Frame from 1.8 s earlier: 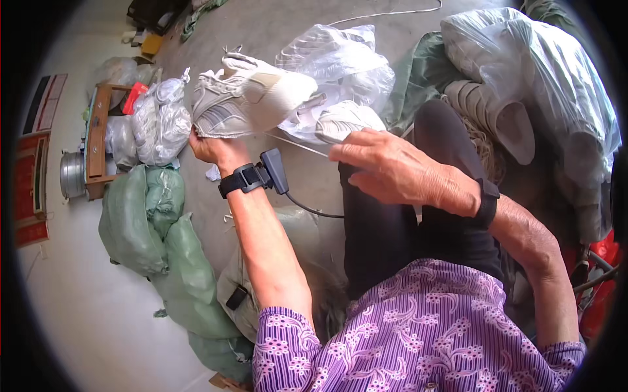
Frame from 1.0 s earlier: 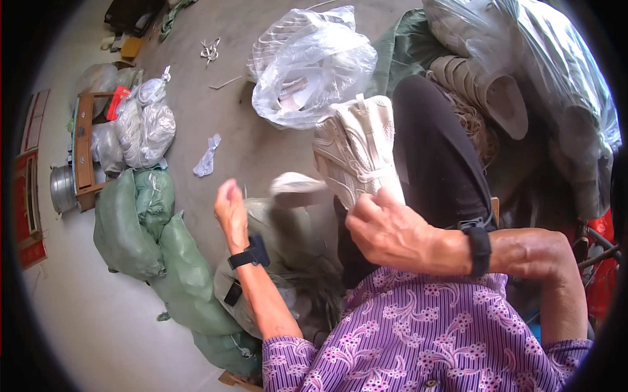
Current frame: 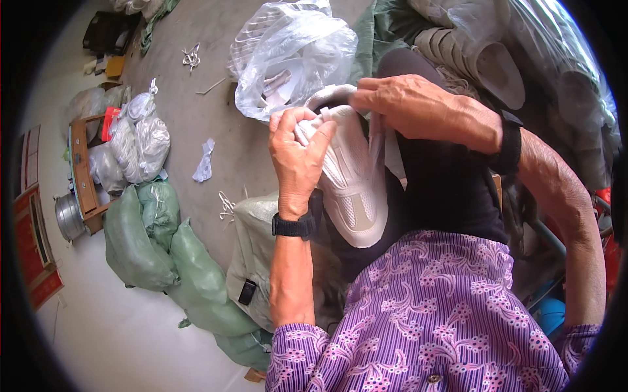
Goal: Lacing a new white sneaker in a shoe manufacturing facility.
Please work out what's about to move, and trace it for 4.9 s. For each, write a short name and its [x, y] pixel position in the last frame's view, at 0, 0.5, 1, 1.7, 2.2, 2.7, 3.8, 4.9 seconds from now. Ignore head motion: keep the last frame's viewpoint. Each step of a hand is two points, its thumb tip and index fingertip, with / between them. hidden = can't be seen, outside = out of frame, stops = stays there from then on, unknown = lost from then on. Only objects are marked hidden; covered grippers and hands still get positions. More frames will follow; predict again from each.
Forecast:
white sneaker: [347, 167] [359, 172] [353, 177] [340, 174] [343, 165] [339, 149] stops
flat white shoelace: hidden hidden hidden hidden [450, 102] [438, 118] [365, 145] [348, 183]
left hand: [333, 126]/[314, 118] [326, 121]/[316, 114] [328, 106]/[326, 105] [291, 124]/[302, 121] [295, 124]/[294, 122] [357, 115]/[404, 140] [146, 222]/[148, 207] [344, 194]/[345, 178]
right hand: [381, 115]/[366, 107] [373, 134]/[352, 126] [371, 166]/[356, 154] [464, 100]/[455, 92] [451, 100]/[449, 101] [414, 184]/[416, 166] unknown

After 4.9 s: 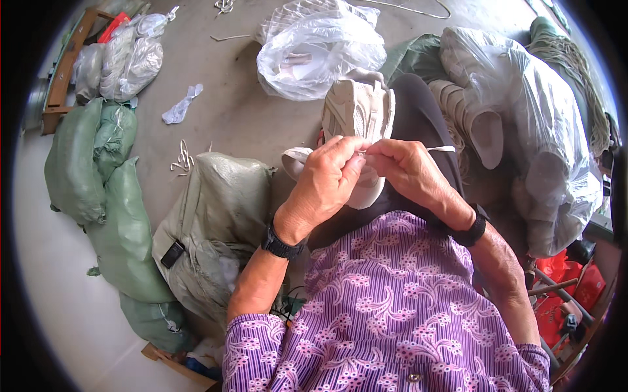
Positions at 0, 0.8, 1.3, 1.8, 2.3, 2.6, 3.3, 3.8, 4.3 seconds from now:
flat white shoelace: [365, 152] [370, 148] [371, 149] [377, 148] [373, 149] [379, 150] [373, 148] [373, 145] [379, 144]
left hand: [361, 159]/[367, 146] [356, 144]/[354, 144] [355, 143]/[353, 144] [370, 147]/[364, 146] [353, 143]/[352, 146] [373, 151]/[371, 151] [358, 143]/[355, 144] [363, 143]/[358, 142] [370, 142]/[366, 139]
right hand: [373, 161]/[370, 158] [388, 155]/[387, 149] [387, 154]/[387, 149] [387, 155]/[388, 151] [385, 155]/[387, 151] [387, 157]/[390, 153] [385, 155]/[387, 150] [390, 149]/[392, 145] [391, 146]/[392, 141]

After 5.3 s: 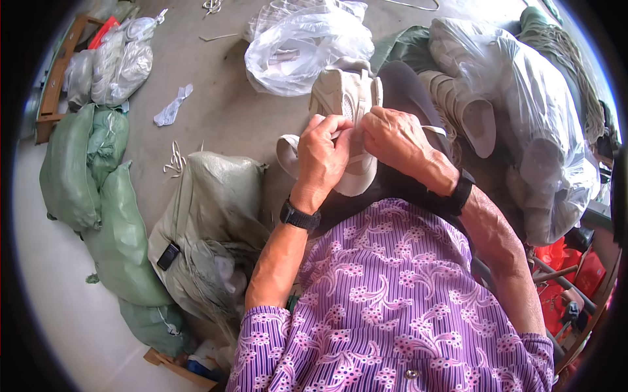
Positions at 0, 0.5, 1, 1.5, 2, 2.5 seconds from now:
flat white shoelace: [356, 129] [380, 134] [397, 126] [401, 116] [397, 119] [361, 124]
left hand: [350, 130]/[348, 124] [376, 157]/[377, 142] [374, 146]/[377, 141] [392, 149]/[399, 139] [393, 157]/[389, 159] [109, 157]/[113, 146]
right hand: [372, 132]/[375, 130] [391, 133]/[395, 124] [429, 122]/[428, 121] [449, 98]/[441, 95] [463, 96]/[455, 91] [586, 155]/[588, 160]

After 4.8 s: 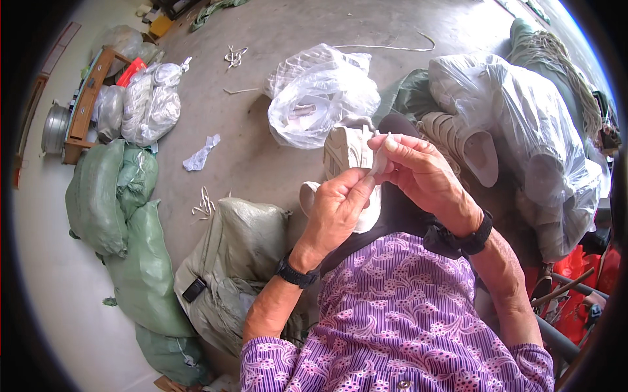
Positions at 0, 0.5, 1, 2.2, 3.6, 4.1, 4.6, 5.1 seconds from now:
flat white shoelace: [378, 162] [376, 155] [375, 154] [388, 134] hidden [359, 92] [341, 175] [373, 174]
left hand: [373, 178]/[383, 179] [374, 174]/[384, 172] [373, 175]/[383, 172] [369, 190]/[369, 178] [375, 143]/[375, 133] [222, 176]/[237, 173] [180, 203]/[188, 197] [368, 160]/[373, 162]
right hand: [389, 139]/[372, 143] [383, 136]/[366, 142] [382, 138]/[366, 141] [72, 77]/[106, 52] unknown

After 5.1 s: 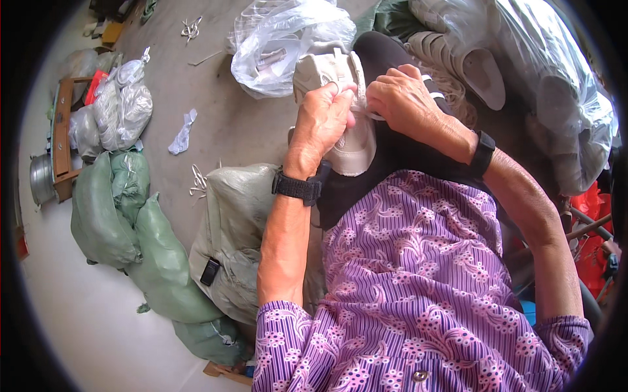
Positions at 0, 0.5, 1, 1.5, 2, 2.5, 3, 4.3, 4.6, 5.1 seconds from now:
white sneaker: [341, 106] [339, 107] [340, 109] [342, 110] [339, 105] [337, 104] [335, 104] [337, 107] [329, 99] [334, 95]
flat white shoelace: [360, 108] [360, 106] [360, 106] [355, 98] [361, 108] [360, 109] [365, 112] [371, 114] [371, 82] [385, 100]
left hand: [350, 93]/[357, 95] [358, 101]/[355, 108] [355, 98]/[352, 115] [353, 99]/[355, 108] [353, 95]/[347, 108] [347, 103]/[350, 109] [348, 105]/[343, 107] [353, 89]/[350, 91] [376, 126]/[369, 124] [377, 125]/[368, 119]
right hand: [373, 105]/[378, 103] [372, 109]/[377, 106] [372, 109]/[376, 108] [370, 119]/[362, 111] [371, 117]/[363, 95] [364, 122]/[365, 97] [362, 123]/[364, 101] [361, 94]/[363, 94] [383, 26]/[382, 34] [374, 42]/[375, 61]

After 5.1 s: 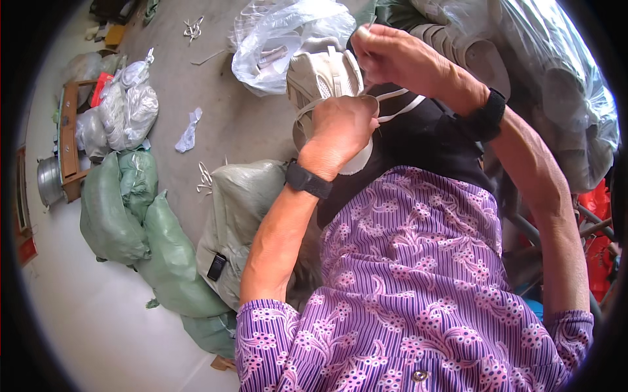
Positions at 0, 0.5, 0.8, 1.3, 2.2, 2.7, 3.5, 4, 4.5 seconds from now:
white sneaker: [329, 93] [332, 93] [329, 96] [325, 103] [322, 107] stops
flat white shoelace: [378, 96] [440, 76] [386, 87] [387, 82] [298, 147] [315, 172] [307, 178] [309, 162] [324, 116]
left hand: [373, 121]/[364, 116] [379, 123]/[371, 121] [369, 126]/[361, 125] [364, 119]/[361, 119] [161, 256]/[170, 251] [304, 179]/[308, 193] [301, 188]/[304, 187] [263, 183]/[271, 186] [317, 144]/[315, 119]
right hand: [361, 38]/[364, 57] [518, 51]/[519, 50] [431, 69]/[424, 52] [468, 41]/[470, 41] [421, 71]/[412, 51] [329, 180]/[334, 185] [317, 181]/[301, 170] [361, 146]/[357, 146] [331, 145]/[327, 140]

